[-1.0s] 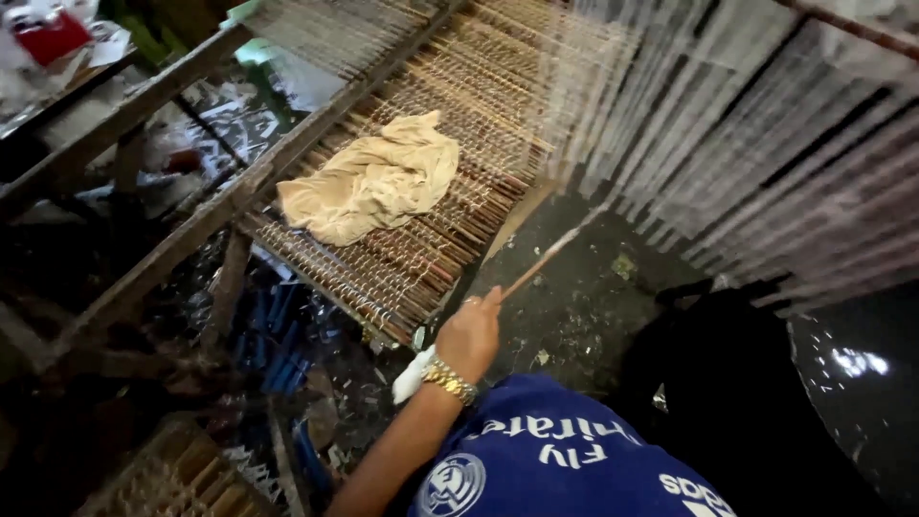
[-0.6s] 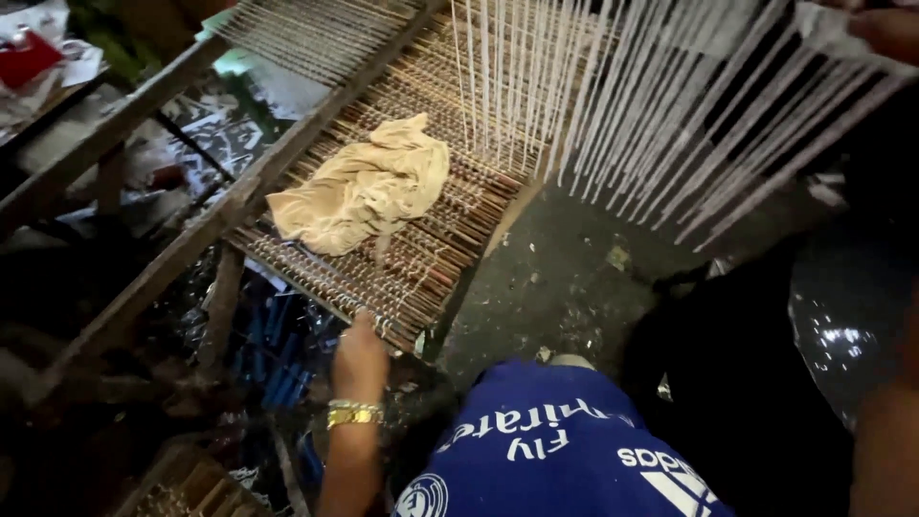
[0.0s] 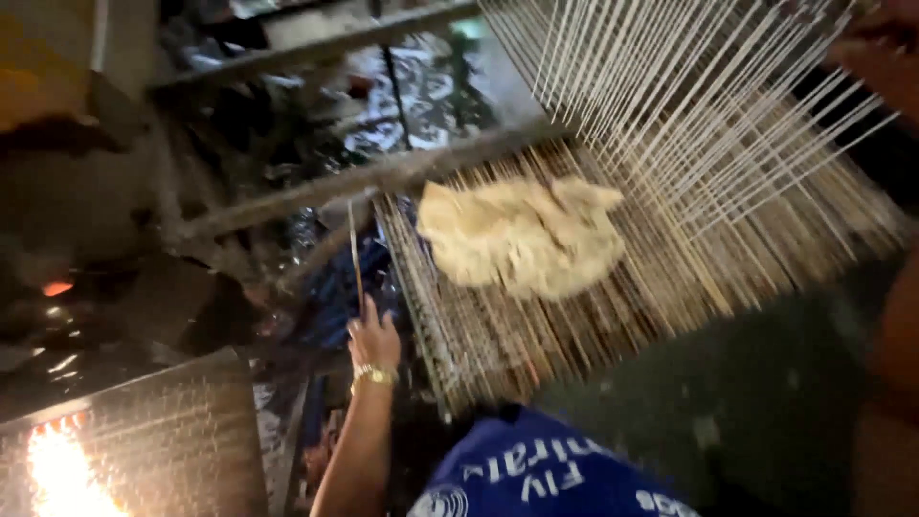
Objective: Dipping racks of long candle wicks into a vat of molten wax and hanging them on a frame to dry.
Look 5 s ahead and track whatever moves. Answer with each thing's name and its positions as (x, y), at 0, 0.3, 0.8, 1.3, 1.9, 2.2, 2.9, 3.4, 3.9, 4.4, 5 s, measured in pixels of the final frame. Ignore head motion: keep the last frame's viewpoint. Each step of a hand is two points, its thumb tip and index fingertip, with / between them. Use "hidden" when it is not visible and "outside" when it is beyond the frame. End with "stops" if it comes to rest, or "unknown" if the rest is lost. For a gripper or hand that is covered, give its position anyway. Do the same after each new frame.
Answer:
rod of hanging white candle wicks: (689, 89) (592, 19) (517, 37) (479, 53) (486, 71) (491, 73) stops
thin wax-tipped wooden stick: (356, 264) (390, 272) (370, 291) (363, 292) (363, 318) (357, 322) (357, 319) (363, 308) (364, 303) stops
left hand: (385, 313)/(369, 293) (416, 318)/(396, 320) (408, 332)/(393, 329) (413, 336)/(397, 329) (408, 358)/(399, 361) (406, 363)/(394, 368) (406, 360)/(394, 361) (411, 352)/(400, 353) (413, 348)/(400, 347) (407, 350)/(411, 355) (399, 332)/(397, 316)
right hand: (802, 32)/(822, 29) outside outside (495, 82)/(507, 88) (500, 95)/(511, 99) (501, 99)/(514, 102) (502, 107)/(512, 107) (533, 116)/(523, 99) (533, 119)/(511, 100) (547, 122)/(538, 89) (731, 356)/(725, 327)

